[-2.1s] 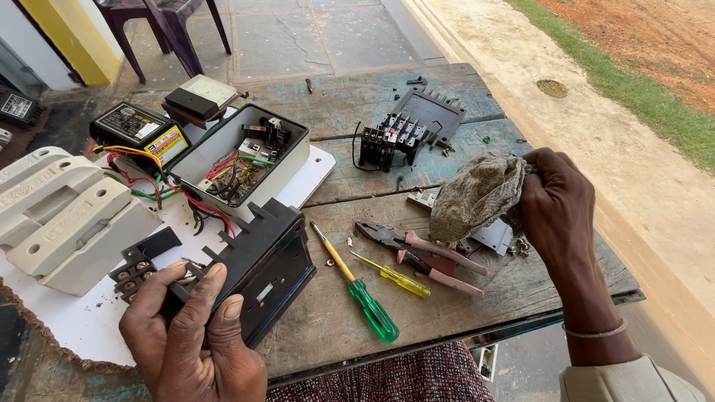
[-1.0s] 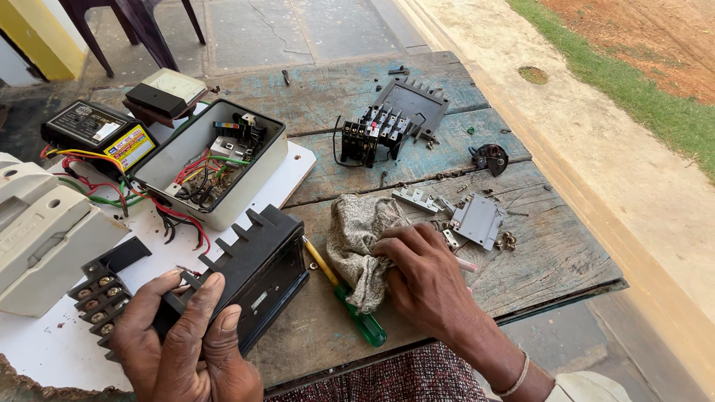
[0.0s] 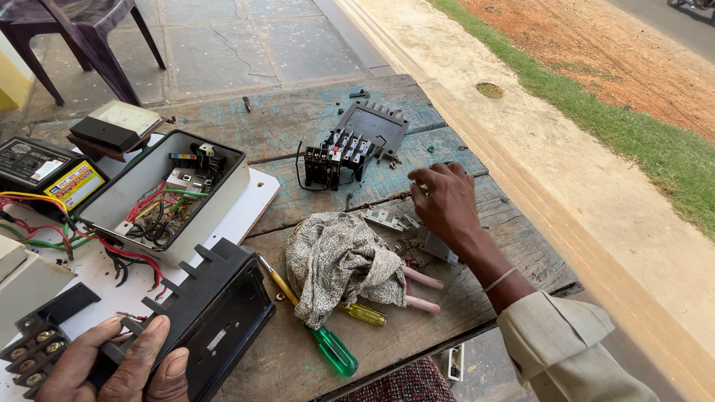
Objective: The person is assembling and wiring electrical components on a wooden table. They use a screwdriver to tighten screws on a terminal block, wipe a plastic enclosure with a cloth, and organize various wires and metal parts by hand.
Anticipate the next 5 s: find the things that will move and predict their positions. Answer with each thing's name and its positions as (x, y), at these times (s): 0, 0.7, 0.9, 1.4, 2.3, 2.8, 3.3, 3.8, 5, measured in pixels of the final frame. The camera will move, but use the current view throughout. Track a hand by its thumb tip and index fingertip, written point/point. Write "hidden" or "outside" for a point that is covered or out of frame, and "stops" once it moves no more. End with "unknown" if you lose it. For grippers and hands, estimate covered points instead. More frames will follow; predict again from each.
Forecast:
black plastic enclosure: (207, 317) (203, 313) (199, 314) (198, 311) outside outside outside (147, 381) (198, 325)
grey patterned cloth: (338, 262) (338, 262) (338, 262) (332, 260) (401, 263) (392, 236) (364, 230) (398, 176) (358, 171)
pink-handled pliers: (411, 288) (411, 288) (411, 288) (411, 288) (411, 288) (411, 288) (411, 288) (411, 288) (332, 230)
left hand: (172, 343)/(144, 322) (167, 338)/(140, 321) (155, 334)/(131, 315) (147, 321)/(130, 305) outside outside outside outside (187, 343)/(168, 329)
right hand: (410, 187)/(411, 176) (402, 171)/(402, 156) (390, 224)/(390, 212) (354, 300)/(371, 236) (446, 240)/(426, 224) (397, 218)/(397, 227) (359, 217)/(355, 206) (394, 161)/(406, 162) (370, 247)/(352, 210)

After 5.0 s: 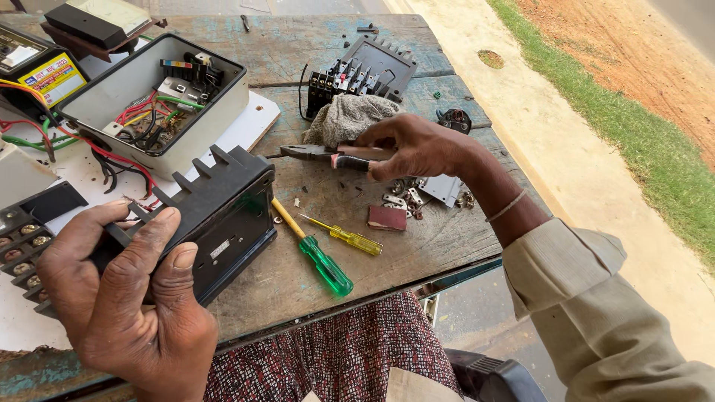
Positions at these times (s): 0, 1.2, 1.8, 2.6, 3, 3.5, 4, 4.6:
black plastic enclosure: (203, 226) (207, 226) (187, 232) (186, 231) (186, 231) (184, 230) (183, 233) (190, 234)
pink-handled pliers: (338, 156) (353, 142) stops
small grey plate: (442, 188) (442, 188) (500, 121) (511, 190) stops
left hand: (191, 242)/(172, 224) (176, 256)/(162, 237) (149, 269)/(129, 225) (167, 292)/(144, 230) (159, 298)/(135, 234) (166, 316)/(134, 243) (131, 272)/(129, 230) (160, 283)/(155, 228)
right hand: (374, 180)/(356, 145) (411, 159)/(410, 136) (489, 140)/(487, 103) (494, 214)/(495, 164) (487, 211)/(485, 164) (471, 170)/(464, 161) (487, 168)/(455, 163) (463, 182)/(464, 177)

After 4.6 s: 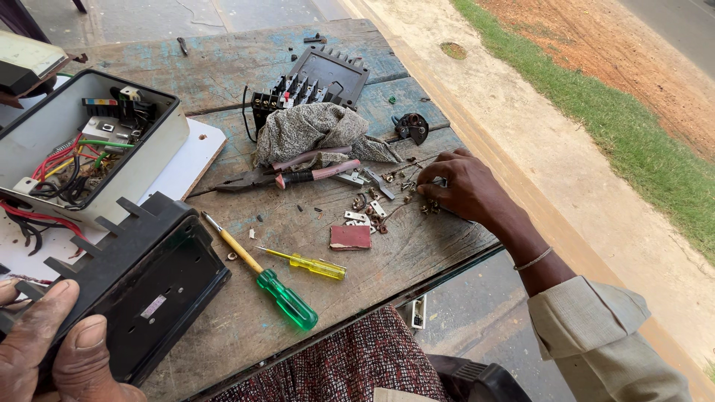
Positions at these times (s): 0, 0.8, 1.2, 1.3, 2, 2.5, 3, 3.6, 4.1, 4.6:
black plastic enclosure: (132, 284) (120, 271) (118, 268) (120, 269) (135, 276) (148, 276) (144, 283) stops
left hand: (102, 342)/(88, 284) (113, 286)/(80, 260) (106, 274)/(73, 247) (101, 274)/(69, 247) (107, 277)/(80, 223) (133, 269)/(117, 206) (138, 279)/(119, 180) (127, 285)/(154, 185) (133, 283)/(151, 177) (132, 280)/(151, 184)
right hand: (419, 190)/(420, 184) (209, 224)/(209, 206) (208, 227)/(210, 209) (200, 230)/(204, 210) (216, 212)/(210, 206) (199, 224)/(199, 210) (201, 220)/(208, 208) stops

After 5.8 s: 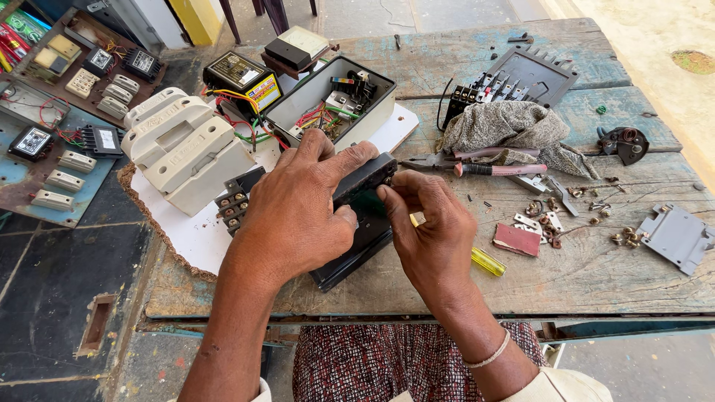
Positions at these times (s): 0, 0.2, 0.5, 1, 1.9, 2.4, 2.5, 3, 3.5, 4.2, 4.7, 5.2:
black plastic enclosure: (345, 219) (346, 219) (346, 217) (345, 219) (344, 219) (347, 220) (345, 220) (347, 218) (343, 219) (325, 219) (326, 216) (329, 214)
small metal screw: (389, 180) (389, 177) (389, 175) (390, 175) (390, 177) (391, 177) (390, 176) (391, 179) (390, 178) (364, 181) (365, 179) (371, 177)
left hand: (340, 213)/(366, 145) (338, 214)/(367, 146) (339, 211)/(366, 145) (341, 213)/(367, 146) (339, 216)/(367, 146) (341, 215)/(368, 147) (340, 214)/(368, 146) (339, 214)/(368, 148) (338, 215)/(367, 149) (315, 216)/(335, 158) (318, 211)/(318, 163) (311, 213)/(312, 167)
right hand: (385, 190)/(396, 179) (388, 189)/(396, 178) (388, 186)/(397, 179) (391, 185)/(398, 177) (388, 189)/(395, 179) (388, 189)/(397, 180) (390, 187)/(397, 178) (385, 191)/(398, 177) (386, 193)/(397, 182) (526, 187)/(521, 183) (594, 218)/(595, 209) (603, 218)/(599, 206)

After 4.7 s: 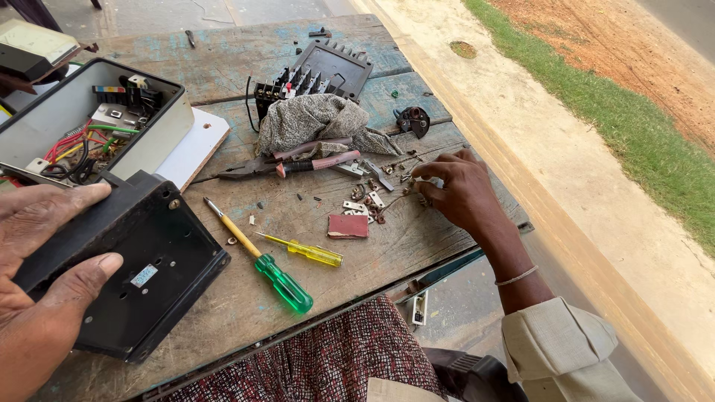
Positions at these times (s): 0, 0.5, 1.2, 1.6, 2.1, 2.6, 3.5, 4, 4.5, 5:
black plastic enclosure: (128, 262) (129, 259) (121, 267) (118, 268) (122, 262) (105, 267) (117, 263) (119, 260) stops
small metal screw: hidden hidden hidden hidden (337, 212) (131, 297) (75, 304) (69, 310) (58, 316) (55, 316)
left hand: (113, 260)/(94, 199) (99, 266)/(79, 207) (90, 282)/(71, 212) (74, 300)/(76, 214) (70, 315)/(92, 209) (59, 282)/(85, 207) (73, 259)/(99, 201) (73, 258)/(105, 203) stops
right hand: (416, 189)/(415, 180) (422, 187)/(417, 177) (410, 163)/(407, 157) (404, 164)/(405, 160) (347, 214)/(346, 201) (142, 313)/(137, 283) (84, 320)/(90, 298) (77, 323)/(87, 302) (71, 327)/(74, 308) (67, 329)/(67, 314)

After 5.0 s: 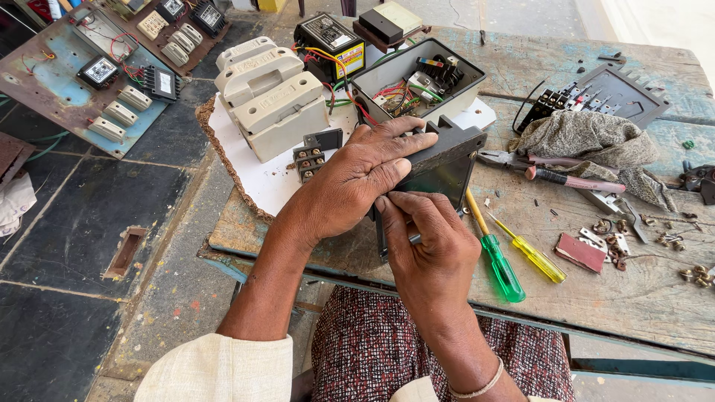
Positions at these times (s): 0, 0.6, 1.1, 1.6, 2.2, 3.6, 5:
green-handled screwdriver: (489, 240) (489, 240) (489, 240) (489, 240) (538, 271) (489, 334) (504, 314)
left hand: (404, 165)/(429, 138) (402, 165)/(427, 139) (402, 165)/(427, 137) (386, 206)/(434, 136) (390, 199)/(424, 132) (389, 196)/(436, 138) (394, 196)/(444, 141)
right hand: (383, 207)/(389, 197) (381, 206)/(389, 198) (380, 204)/(388, 198) (491, 268)/(516, 253) (564, 296)/(552, 266) (476, 327)/(497, 296) (492, 301)/(517, 299)

